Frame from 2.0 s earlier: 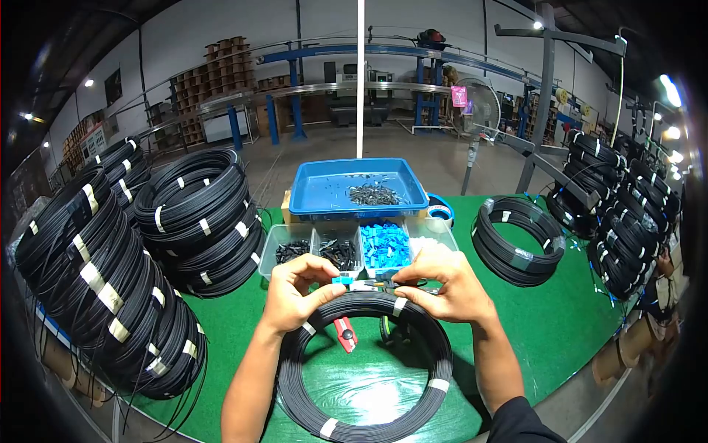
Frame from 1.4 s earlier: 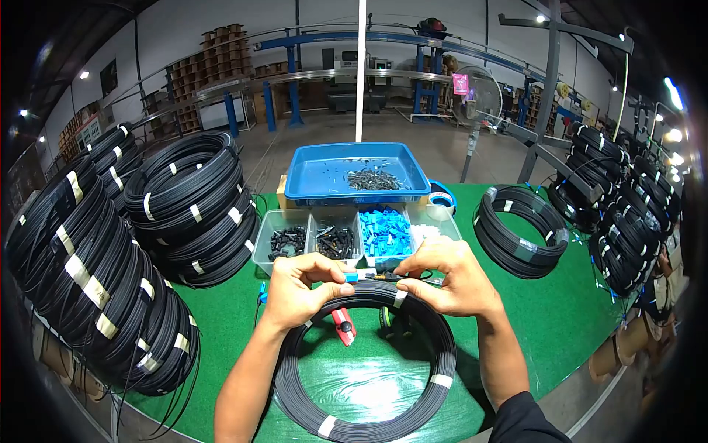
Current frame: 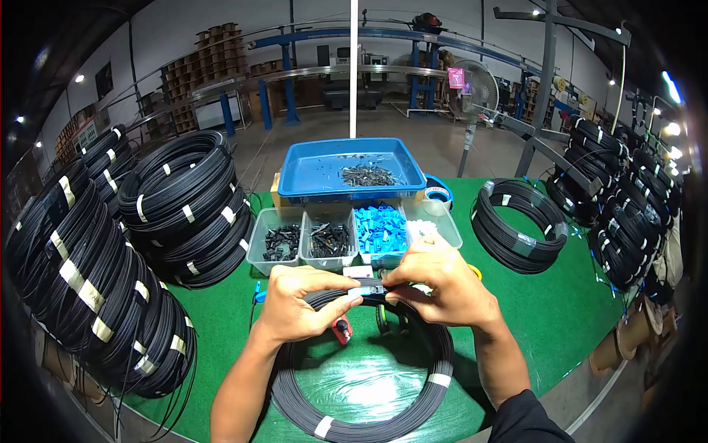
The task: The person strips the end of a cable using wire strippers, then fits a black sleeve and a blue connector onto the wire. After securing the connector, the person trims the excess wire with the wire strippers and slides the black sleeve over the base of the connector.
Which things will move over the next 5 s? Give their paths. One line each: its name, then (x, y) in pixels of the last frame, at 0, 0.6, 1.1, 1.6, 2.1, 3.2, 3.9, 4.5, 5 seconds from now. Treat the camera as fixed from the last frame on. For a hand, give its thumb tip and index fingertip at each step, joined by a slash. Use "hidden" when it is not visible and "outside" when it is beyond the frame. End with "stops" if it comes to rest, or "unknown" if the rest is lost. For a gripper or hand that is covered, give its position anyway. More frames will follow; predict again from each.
blue connector housing: (360, 291) (355, 295) (340, 292) (340, 303) (343, 304) (347, 296) (346, 294) (422, 240) (455, 214)
black cable end with black sleeve: (378, 290) (377, 290) (365, 287) (363, 296) hidden (370, 294) (370, 294) (434, 246) (462, 222)
left hand: (355, 301)/(355, 279) (353, 300)/(351, 287) (341, 298)/(339, 284) (340, 308)/(336, 300) (343, 309)/(337, 302) (341, 301)/(339, 286) (342, 301)/(339, 287) (352, 271)/(351, 238) (418, 233)/(422, 233)
right hand: (392, 299)/(390, 284) (390, 294)/(393, 276) (382, 288)/(384, 282) (382, 292)/(385, 287) unknown

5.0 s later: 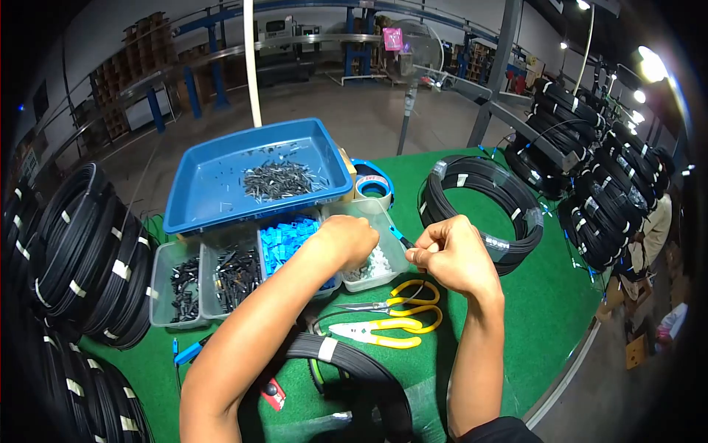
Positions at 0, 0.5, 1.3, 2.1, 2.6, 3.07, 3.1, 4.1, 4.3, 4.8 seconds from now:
blue connector housing: (396, 233) (398, 228) (401, 219) (396, 219) (393, 219) (365, 216) (360, 227) (249, 360) (254, 361) (255, 378)
black cable end with black sleeve: (407, 244) (409, 241) (412, 234) (408, 235) (405, 236) (383, 241) (379, 253) (275, 367) (281, 365) (281, 379)
small white dust cap: hidden hidden hidden hidden hidden hidden hidden (182, 351) (202, 362) (231, 375)
left hand: (348, 254)/(355, 249) (354, 243)/(360, 246) (355, 239)/(362, 241) (354, 242)/(360, 241) (362, 242)/(363, 238) (337, 276)/(331, 267) (322, 284)/(318, 276) (179, 359)/(169, 341) (197, 370)/(189, 355) (224, 381)/(217, 369)
right hand: (414, 258)/(421, 258) (418, 253)/(428, 259) (417, 249)/(426, 253) (413, 250)/(421, 254) (411, 250)/(419, 255) (390, 268)/(399, 259) (386, 282)/(394, 270) (281, 376)/(264, 358) (290, 375)/(272, 359) (299, 388)/(281, 376)

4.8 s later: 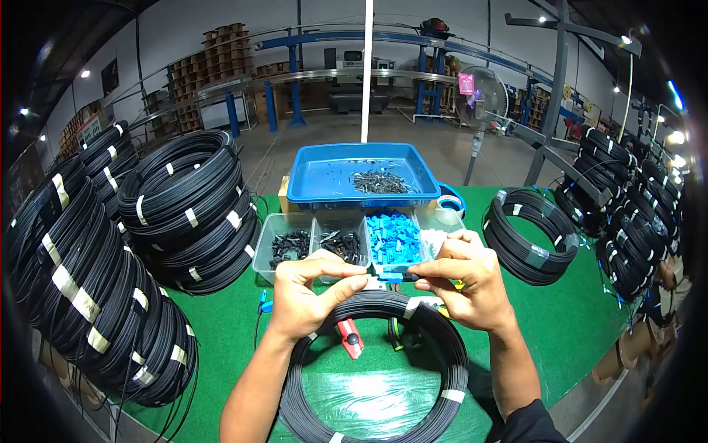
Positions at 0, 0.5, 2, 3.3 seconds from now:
blue connector housing: (391, 277) (386, 279) (382, 292) (377, 288)
black cable end with black sleeve: (410, 277) (406, 280) (402, 287) (396, 285)
small white dust cap: (370, 277) (370, 278) (366, 296) (364, 290)
left hand: (360, 283)/(359, 272) (361, 285)/(361, 272) (356, 290)/(359, 281) (359, 295)/(360, 257)

